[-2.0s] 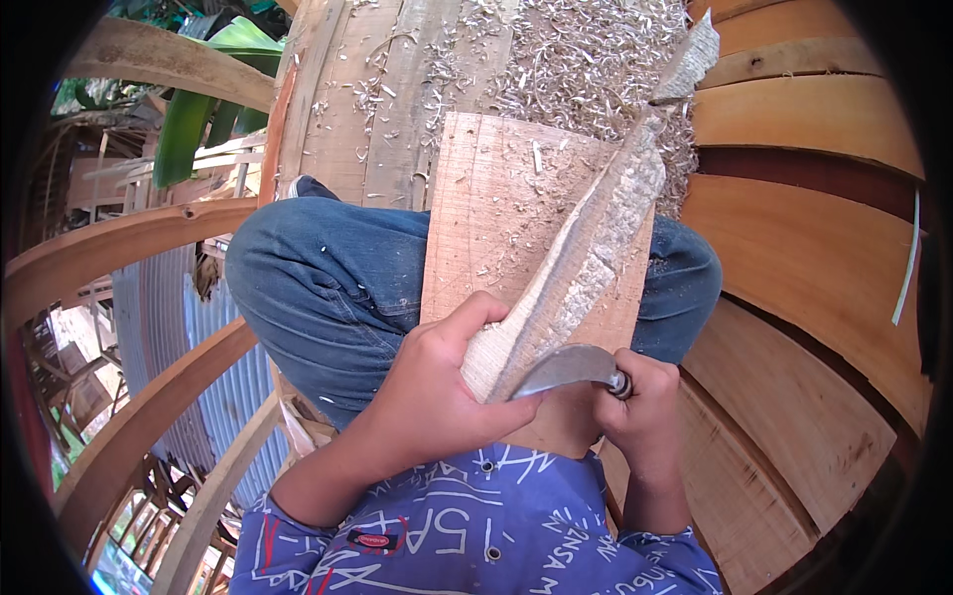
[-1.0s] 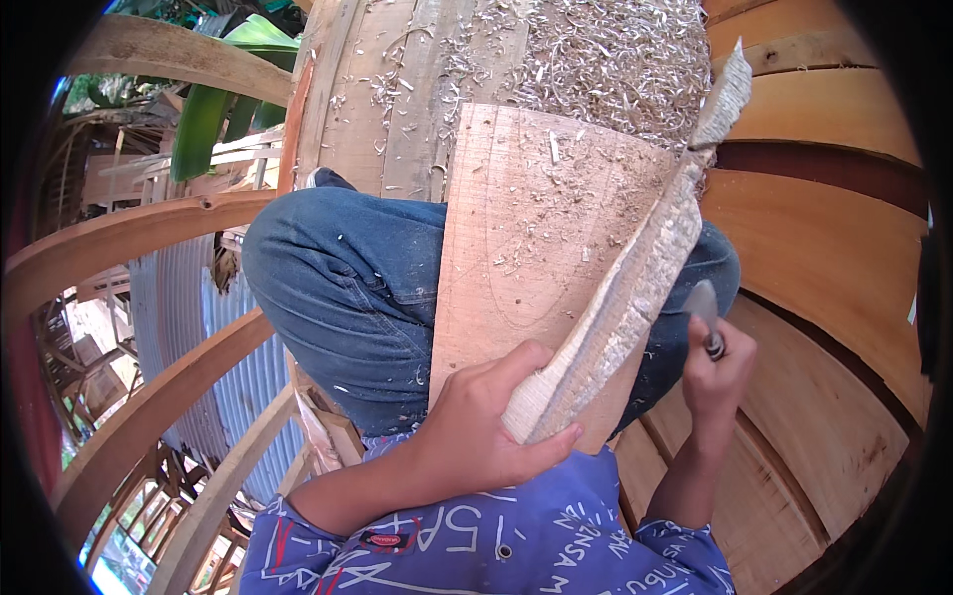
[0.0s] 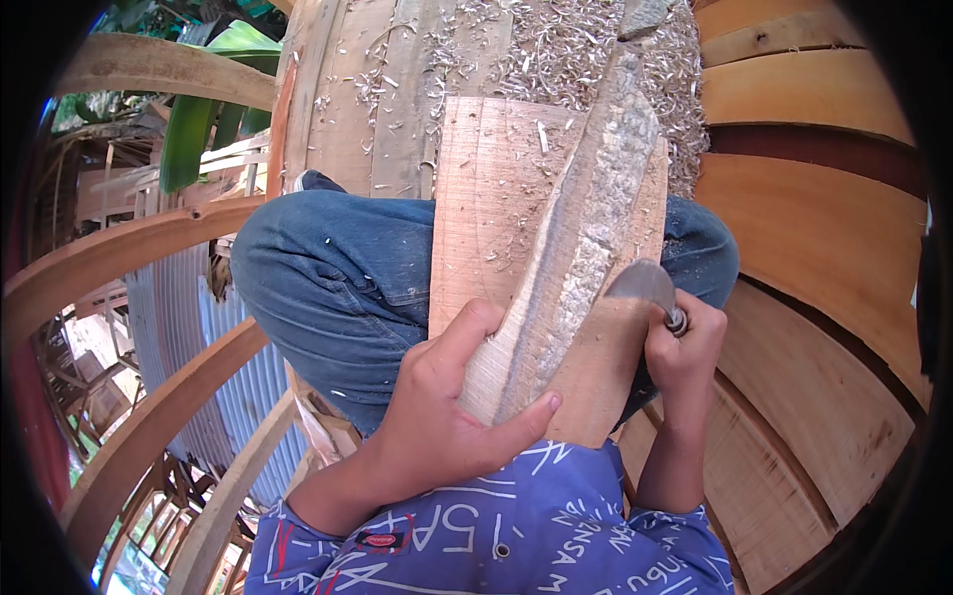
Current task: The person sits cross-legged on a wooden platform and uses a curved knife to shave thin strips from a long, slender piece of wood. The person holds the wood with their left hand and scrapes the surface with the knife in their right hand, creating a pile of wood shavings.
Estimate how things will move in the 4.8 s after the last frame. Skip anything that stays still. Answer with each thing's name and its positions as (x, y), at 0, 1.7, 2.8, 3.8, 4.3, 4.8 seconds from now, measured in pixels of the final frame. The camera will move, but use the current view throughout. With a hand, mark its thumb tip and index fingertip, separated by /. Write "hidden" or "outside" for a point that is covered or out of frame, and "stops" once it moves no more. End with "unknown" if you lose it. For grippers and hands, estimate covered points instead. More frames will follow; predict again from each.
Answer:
long pointed piece of wood: (588, 216) (624, 278) (610, 269) (636, 316) (652, 292) (688, 243)
curved knife: (648, 287) (616, 365) (623, 336) (714, 258) (731, 267) (740, 248)
left hand: (552, 401)/(526, 332) (573, 436)/(553, 375) (555, 435)/(539, 374) (562, 463)/(556, 400) (581, 429)/(568, 367) (587, 411)/(569, 345)
right hand: (657, 313)/(666, 324) (657, 348)/(664, 359) (645, 347)/(658, 354) (686, 279)/(694, 309) (697, 279)/(698, 315) (665, 309)/(664, 322)

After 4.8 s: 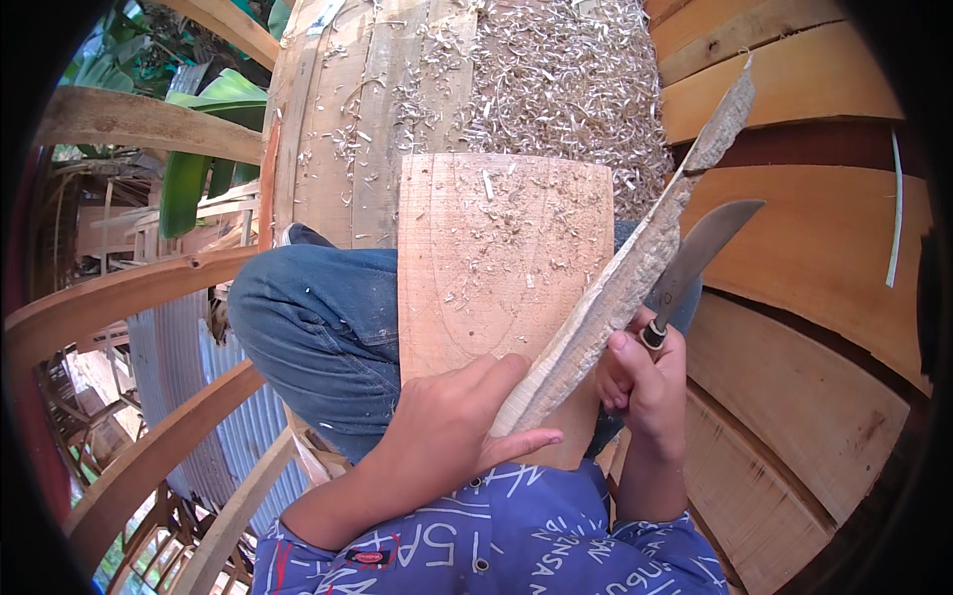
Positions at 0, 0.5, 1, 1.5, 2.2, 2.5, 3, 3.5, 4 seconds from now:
long pointed piece of wood: (633, 268) (629, 265) (605, 241) (597, 235) (567, 213) (610, 256) (528, 218) (539, 244) (550, 232)
curved knife: (688, 265) (649, 349) (589, 374) (606, 342) (544, 388) (647, 247) (527, 369) (651, 226) (593, 255)
left hand: (546, 434)/(524, 373) (530, 460)/(560, 418) (526, 457)/(550, 407) (533, 458)/(564, 398) (504, 454)/(542, 386) (528, 491)/(559, 445) (479, 479)/(529, 412) (467, 494)/(525, 435) (437, 520)/(513, 476)
right hand: (615, 333)/(618, 345) (589, 359)/(600, 370) (605, 335)/(623, 367) (624, 306)/(641, 344) (564, 344)/(590, 368) (640, 263)/(650, 291) (568, 338)/(577, 348) (631, 251)/(642, 278) (622, 260)/(634, 283)

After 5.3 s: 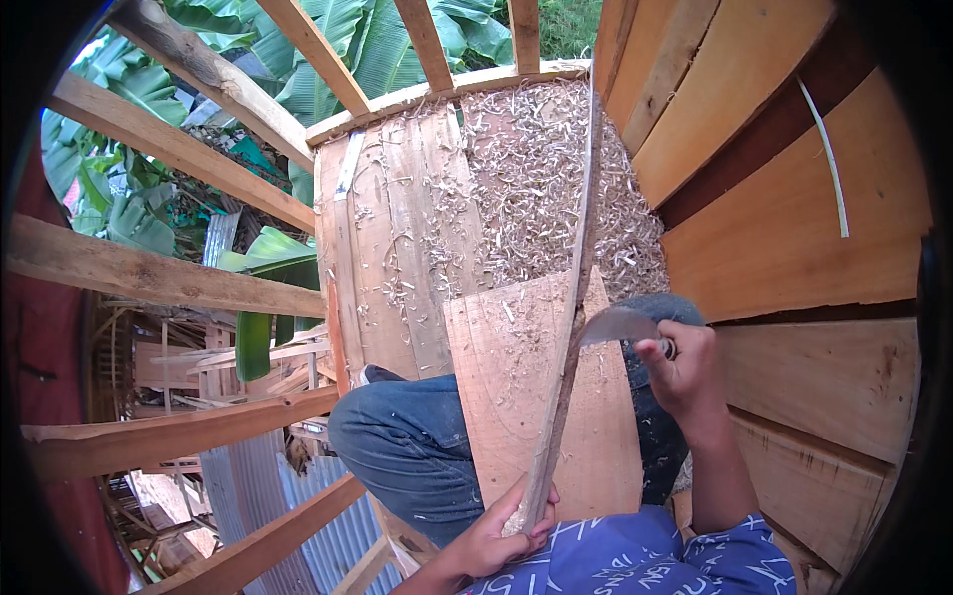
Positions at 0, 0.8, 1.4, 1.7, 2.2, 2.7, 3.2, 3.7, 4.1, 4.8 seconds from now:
long pointed piece of wood: (573, 320) (574, 313) (572, 313) (574, 315) (588, 318) (585, 314) (587, 308) (547, 304) (569, 290) (568, 310)
curved knife: (625, 326) (579, 356) (546, 418) (580, 327) (595, 339) (596, 322) (624, 263) (622, 324) (580, 421) (588, 418)
left hand: (533, 540)/(556, 492) (536, 515)/(543, 472) (532, 491)/(519, 444) (530, 492)/(519, 448) (534, 490)/(522, 448) (541, 487)/(529, 446) (541, 486)/(531, 445) (531, 494)/(551, 446) (524, 512)/(558, 461) (522, 534)/(577, 489)
right hand: (618, 360)/(660, 366) (577, 368)/(646, 349) (578, 361)/(617, 359) (592, 345)/(625, 348) (583, 377)/(620, 362) (600, 348)/(640, 342) (610, 345)/(639, 347) (605, 361)/(626, 365) (589, 393)/(613, 401) (602, 375)/(626, 384)

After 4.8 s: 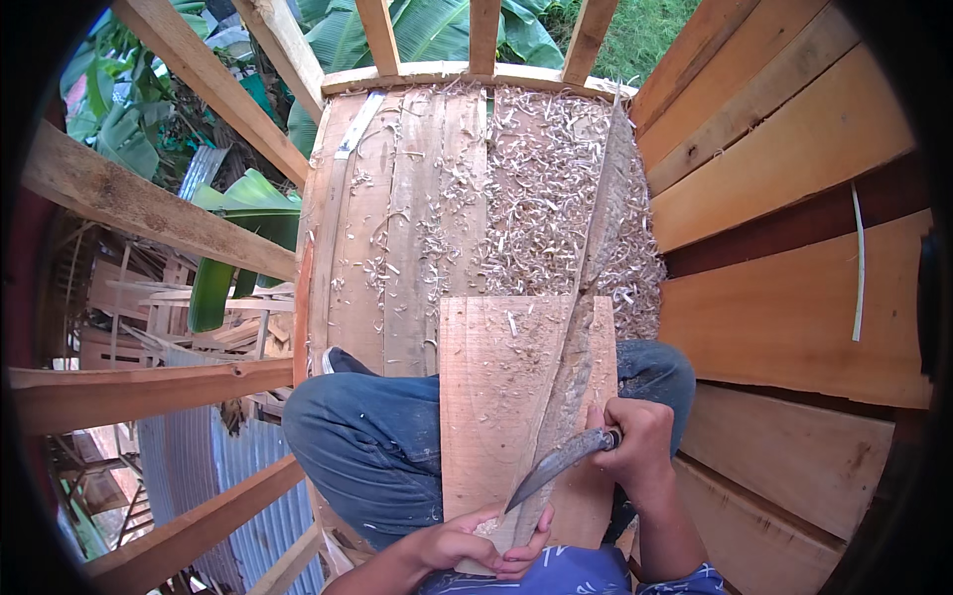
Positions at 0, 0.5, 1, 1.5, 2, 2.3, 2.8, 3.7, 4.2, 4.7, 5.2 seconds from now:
long pointed piece of wood: (576, 342) (569, 360) (596, 345) (565, 314) (587, 331) (581, 337) (593, 361) (571, 344) (596, 375) (554, 366) (558, 350)
curved knife: (567, 454) (603, 376) (631, 380) (564, 415) (579, 440) (620, 426) (651, 371) (602, 431) (601, 408) (603, 384) (552, 421)
left hand: (490, 567)/(551, 528) (500, 545)/(561, 517) (557, 493)/(525, 450) (541, 479)/(512, 445) (546, 513)/(517, 477) (540, 516)/(514, 478) (533, 515)/(517, 471) (518, 483)/(482, 458) (529, 525)/(504, 499) (511, 538)/(484, 516) (504, 529)/(475, 501)
right hand: (591, 414)/(612, 427) (576, 408)/(563, 422) (581, 405)/(577, 416) (595, 416)/(600, 419) (621, 414)/(634, 421) (630, 425)/(643, 435) (636, 405)/(615, 403) (589, 446)/(593, 449) (592, 425)/(651, 418) (618, 385)/(658, 395) (577, 438)/(604, 441)

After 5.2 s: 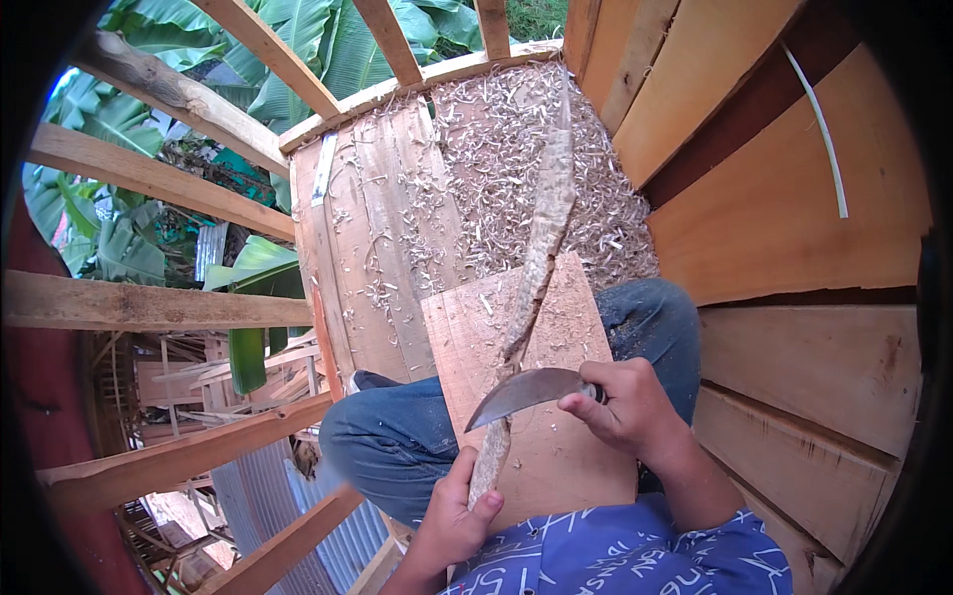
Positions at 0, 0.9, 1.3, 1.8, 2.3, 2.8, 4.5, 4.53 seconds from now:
long pointed piece of wood: (524, 320) (466, 292) (494, 256) (497, 283) (493, 268) (508, 283) (392, 297) (390, 304)
curved knife: (536, 387) (528, 205) (505, 284) (544, 213) (520, 279) (539, 261) (544, 201) (544, 201)
left hand: (501, 497)/(491, 477) (426, 413)/(470, 431) (469, 373)/(497, 375) (519, 414)/(511, 399) (526, 411)/(505, 400) (539, 420)/(520, 410) (442, 381)/(430, 370) (441, 384)/(429, 372)
right hand: (557, 398)/(601, 394) (538, 223)/(559, 242) (519, 292)/(565, 285) (552, 230)/(597, 247) (529, 296)/(583, 279) (542, 279)/(599, 265) (554, 239)/(563, 245) (556, 238)/(566, 246)

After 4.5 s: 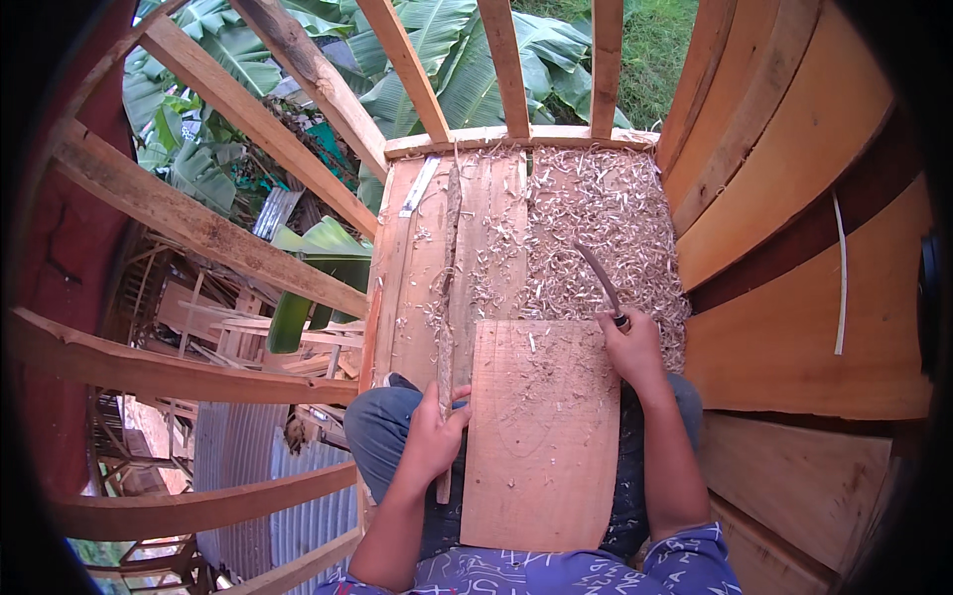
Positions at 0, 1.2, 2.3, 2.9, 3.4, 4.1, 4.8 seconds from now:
long pointed piece of wood: (447, 327) (548, 419) (573, 371) (610, 394) (600, 436) (589, 440) (516, 418)
curved knife: (602, 283) (576, 387) (629, 365) (604, 432) (618, 471) (591, 477) (696, 407)
left hand: (466, 407)/(459, 395) (490, 538)/(484, 515) (520, 495)/(501, 464) (529, 509)/(519, 478) (548, 523)/(560, 506) (549, 513)/(541, 492) (519, 508)/(519, 506)
right hand: (602, 317)/(607, 326) (579, 414)/(638, 411) (615, 393)/(636, 405) (535, 466)/(546, 442) (558, 482)/(573, 474) (619, 436)/(632, 460) (667, 388)/(684, 425)

